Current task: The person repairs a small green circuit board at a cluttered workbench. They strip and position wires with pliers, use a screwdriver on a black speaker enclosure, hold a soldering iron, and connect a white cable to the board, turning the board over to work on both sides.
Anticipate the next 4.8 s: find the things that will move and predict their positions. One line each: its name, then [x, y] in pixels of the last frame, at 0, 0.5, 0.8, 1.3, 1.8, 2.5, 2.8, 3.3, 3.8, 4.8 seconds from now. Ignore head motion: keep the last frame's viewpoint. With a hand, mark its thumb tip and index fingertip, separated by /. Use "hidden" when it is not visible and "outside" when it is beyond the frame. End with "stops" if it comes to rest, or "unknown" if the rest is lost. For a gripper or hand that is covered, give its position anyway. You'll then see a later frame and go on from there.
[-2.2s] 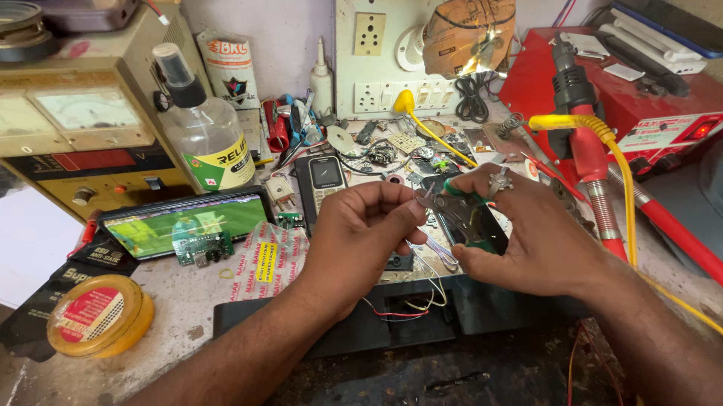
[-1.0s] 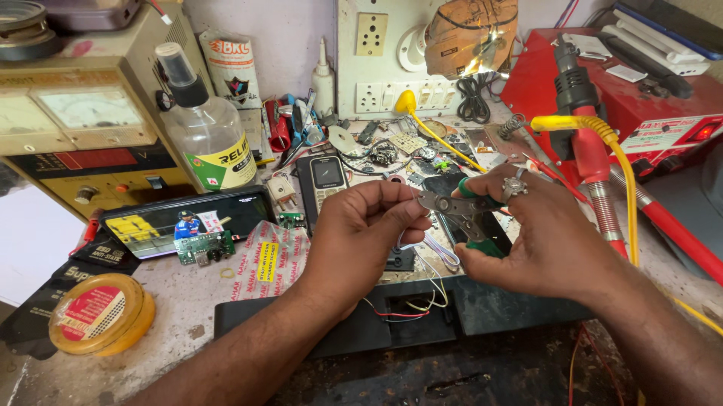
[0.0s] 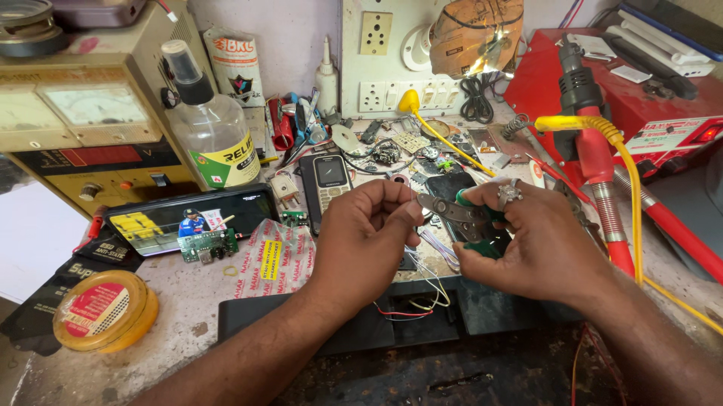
green-handled wire cutters: [470, 220] [543, 170] [500, 215] [483, 223] [497, 218] [514, 195] [488, 212] [483, 224] stops
white cable with connector: [425, 217] [429, 213] [428, 211] [433, 196] [418, 199] [428, 206] [431, 207] [457, 220] [459, 230] [487, 230]
left hand: [417, 208]/[420, 208] [422, 204]/[428, 194] [415, 201]/[424, 190] [425, 205]/[434, 203] [429, 204]/[437, 197] [439, 210]/[445, 208] [443, 214]/[446, 210] [450, 229]/[457, 229] [451, 238]/[457, 245] [477, 236]/[469, 229]
right hand: [460, 255]/[470, 201] [543, 160]/[510, 154] [483, 238]/[477, 203] [469, 270]/[467, 214] [479, 259]/[473, 215] [489, 218]/[521, 163] [491, 189]/[522, 184] [486, 231]/[510, 199] [484, 246]/[496, 234] [520, 246]/[542, 228]

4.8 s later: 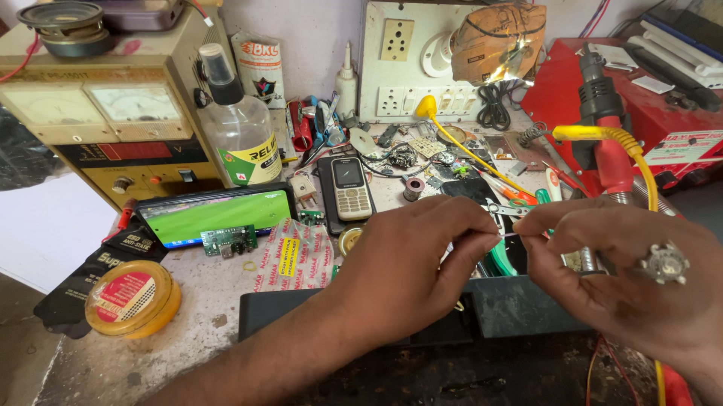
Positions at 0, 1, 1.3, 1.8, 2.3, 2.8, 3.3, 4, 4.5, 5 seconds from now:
white cable with connector: [503, 235] [491, 231] [486, 219] [464, 205] [363, 159] [345, 84] [352, 125] [437, 188] [440, 195] [446, 189]
small open yellow flux tin: [350, 240] [350, 240] [350, 240] [350, 240] [350, 240] [358, 245] [375, 206] [453, 199] [452, 198] [480, 196]
left hand: [494, 240]/[485, 233] [458, 250]/[462, 235] [480, 229]/[473, 222] [440, 220]/[449, 203] [354, 146]/[353, 149] [333, 99]/[334, 103] [343, 123]/[347, 122] [420, 200]/[419, 201] [427, 202]/[425, 201] [429, 201]/[428, 207]
right hand: [536, 252]/[558, 236] [521, 233]/[559, 217] [538, 211]/[567, 190] [495, 222]/[508, 189] [381, 255]/[362, 224] [371, 269]/[330, 234] [379, 229]/[369, 187] [456, 231]/[487, 137] [452, 232]/[488, 134] [485, 232]/[511, 139]

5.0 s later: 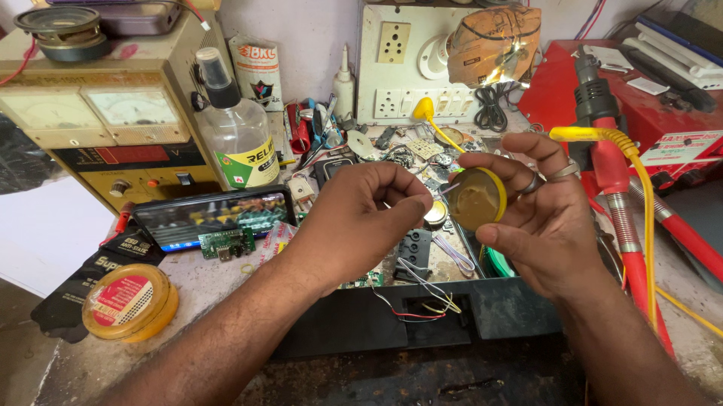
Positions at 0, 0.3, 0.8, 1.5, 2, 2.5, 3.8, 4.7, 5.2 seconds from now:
white cable with connector: [444, 191] [448, 199] [449, 204] [385, 189] [388, 195] [382, 192] [379, 193] [427, 210] [429, 210]
small open yellow flux tin: [477, 197] [472, 203] [477, 190] [443, 192] [451, 199] stops
yellow soldering iron: [563, 134] [563, 134] [563, 134] [563, 134] [563, 134] [591, 130] [521, 185] [610, 253] [597, 255]
left hand: [426, 203]/[426, 209] [429, 210]/[428, 215] [423, 217]/[426, 217] [402, 199]/[400, 197] [405, 204]/[408, 199] [394, 195]/[395, 193] [397, 196]/[397, 196] [417, 216]/[413, 219] [416, 217]/[414, 219]
right hand: [483, 233]/[508, 141] [482, 238]/[502, 143] [485, 220]/[510, 127] [438, 202]/[438, 159] [529, 149]/[569, 152] [589, 129]/[591, 139] [514, 181]/[518, 178] [660, 259]/[642, 271] [647, 261]/[631, 274]

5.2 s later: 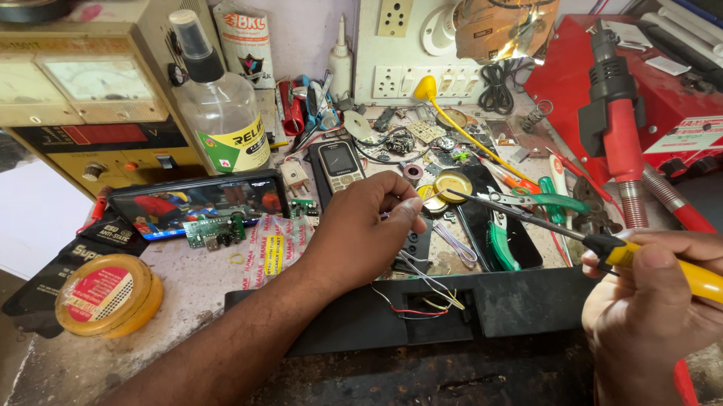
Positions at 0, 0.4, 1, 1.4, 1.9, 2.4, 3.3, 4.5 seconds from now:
yellow soldering iron: [610, 249] [609, 248] [606, 247] [612, 261] [593, 265] [598, 266] [595, 266] [601, 262]
right hand: [657, 254]/[638, 266] [648, 249]/[635, 261] [640, 248]/[636, 260] [658, 264]/[630, 272] [630, 270]/[623, 276] [635, 273]/[626, 277] [647, 270]/[627, 273] [645, 260]/[634, 268]

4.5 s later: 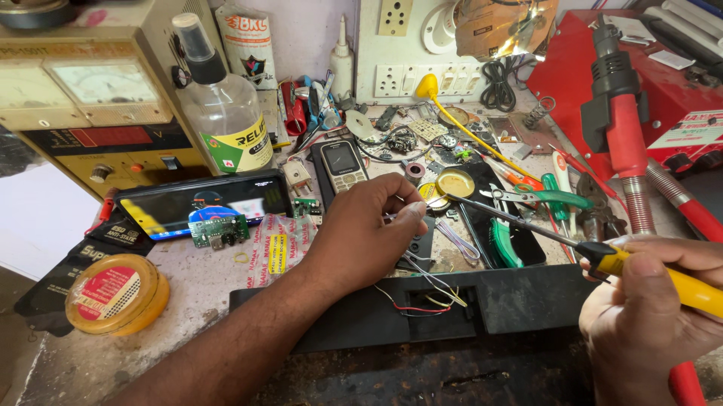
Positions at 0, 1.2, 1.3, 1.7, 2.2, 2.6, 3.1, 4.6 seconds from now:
white cable with connector: [432, 201] [441, 206] [442, 207] [441, 213] [443, 215] [444, 214] [436, 249] [430, 229]
yellow soldering iron: [606, 258] [646, 256] [648, 263] [651, 263] [642, 255] [649, 257] [693, 283] [677, 295]
left hand: [420, 209]/[416, 210] [431, 211]/[428, 206] [428, 213]/[427, 208] [413, 223]/[439, 198] [414, 226]/[442, 201] [423, 220]/[436, 206] [414, 254]/[443, 245] [417, 239]/[419, 228]
right hand: [649, 256]/[638, 263] [685, 280]/[659, 282] [687, 286]/[659, 286] [689, 273]/[666, 272] [683, 256]/[661, 253] [688, 266]/[665, 259] [712, 326]/[685, 309] [721, 354]/[693, 320]

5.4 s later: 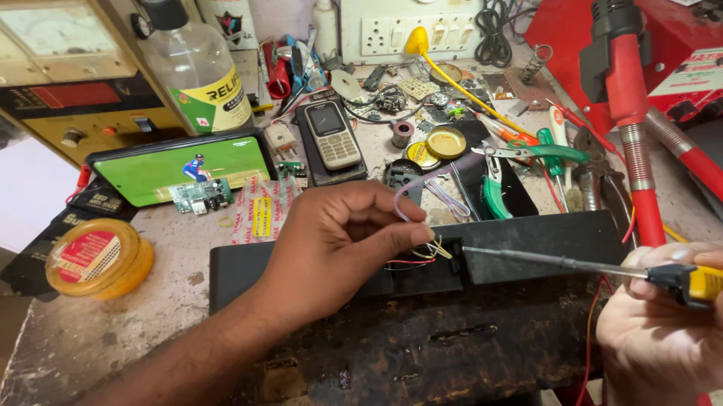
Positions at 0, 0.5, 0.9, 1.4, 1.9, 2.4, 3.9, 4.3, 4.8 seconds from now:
white cable with connector: [416, 184] [434, 241] [418, 249] [409, 256] [406, 258] stops
yellow soldering iron: [672, 280] [638, 267] [634, 257] [622, 258] [616, 261] [613, 261] [618, 264] [619, 265] [612, 265]
right hand: [691, 305]/[679, 276] [675, 274]/[663, 252] [678, 263]/[663, 250] [676, 256]/[660, 254] [668, 262]/[655, 259] [669, 262]/[658, 258] [675, 263]/[665, 255] [675, 264]/[667, 253] [682, 262]/[670, 251]

